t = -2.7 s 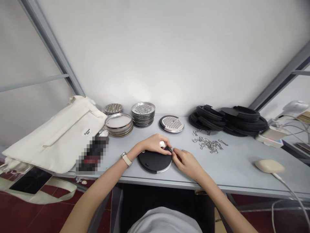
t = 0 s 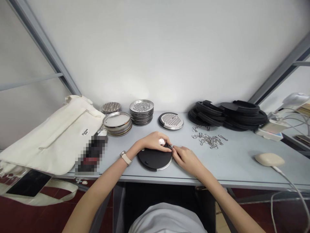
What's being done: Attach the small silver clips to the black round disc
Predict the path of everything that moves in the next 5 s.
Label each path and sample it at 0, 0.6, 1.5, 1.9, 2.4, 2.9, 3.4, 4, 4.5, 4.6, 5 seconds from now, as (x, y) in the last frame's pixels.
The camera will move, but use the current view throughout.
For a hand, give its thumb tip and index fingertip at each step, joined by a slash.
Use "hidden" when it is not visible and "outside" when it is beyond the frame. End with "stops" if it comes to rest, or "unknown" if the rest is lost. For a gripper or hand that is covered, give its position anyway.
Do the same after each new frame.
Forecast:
left hand: (170, 152)/(171, 147) (170, 152)/(170, 147) (170, 151)/(171, 146) (171, 151)/(171, 146) (170, 151)/(171, 147) (171, 151)/(171, 147) (170, 151)/(171, 147) (171, 148)/(171, 147) (169, 144)/(167, 145) (169, 144)/(167, 145) (170, 147)/(170, 144)

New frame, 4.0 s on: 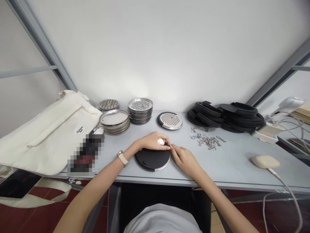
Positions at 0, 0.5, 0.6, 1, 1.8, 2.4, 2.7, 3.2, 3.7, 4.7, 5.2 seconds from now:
right hand: (172, 148)/(171, 153) (171, 148)/(172, 155) (172, 149)/(173, 156) (172, 150)/(173, 157) (171, 150)/(172, 156) (172, 150)/(173, 156) (172, 150)/(173, 157) stops

